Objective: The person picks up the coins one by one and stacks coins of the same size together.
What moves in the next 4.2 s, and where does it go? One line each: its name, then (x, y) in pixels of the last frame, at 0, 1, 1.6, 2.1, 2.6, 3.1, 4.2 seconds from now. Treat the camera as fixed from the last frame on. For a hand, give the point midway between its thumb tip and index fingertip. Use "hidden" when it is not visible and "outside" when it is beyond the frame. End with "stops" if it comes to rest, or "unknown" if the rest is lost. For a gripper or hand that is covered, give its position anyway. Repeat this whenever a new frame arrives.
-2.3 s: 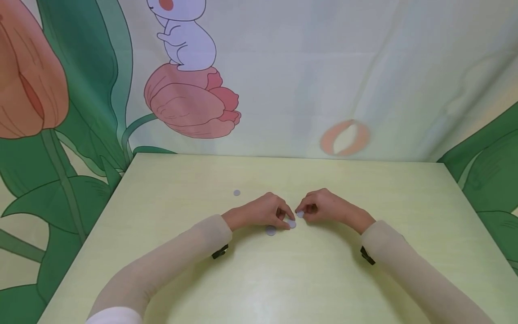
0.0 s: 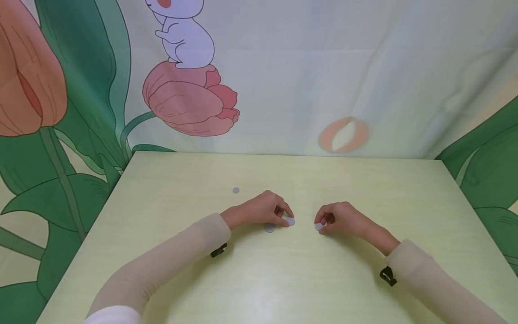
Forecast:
small silver coin: (236, 190) (236, 190) (236, 190) (236, 190) (242, 188) (252, 191) (262, 193)
left hand: (281, 215) (232, 185) (234, 188) (235, 188) (239, 186) (248, 190) (257, 191)

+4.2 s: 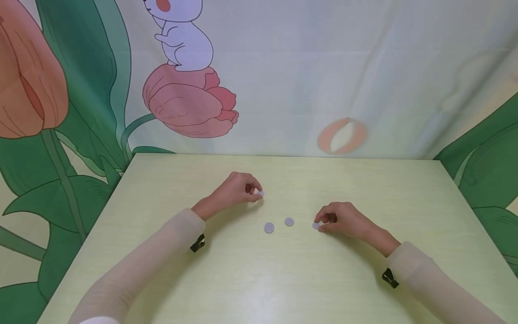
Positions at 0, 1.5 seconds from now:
small silver coin: (261, 193) (313, 222)
left hand: (256, 192) (300, 214)

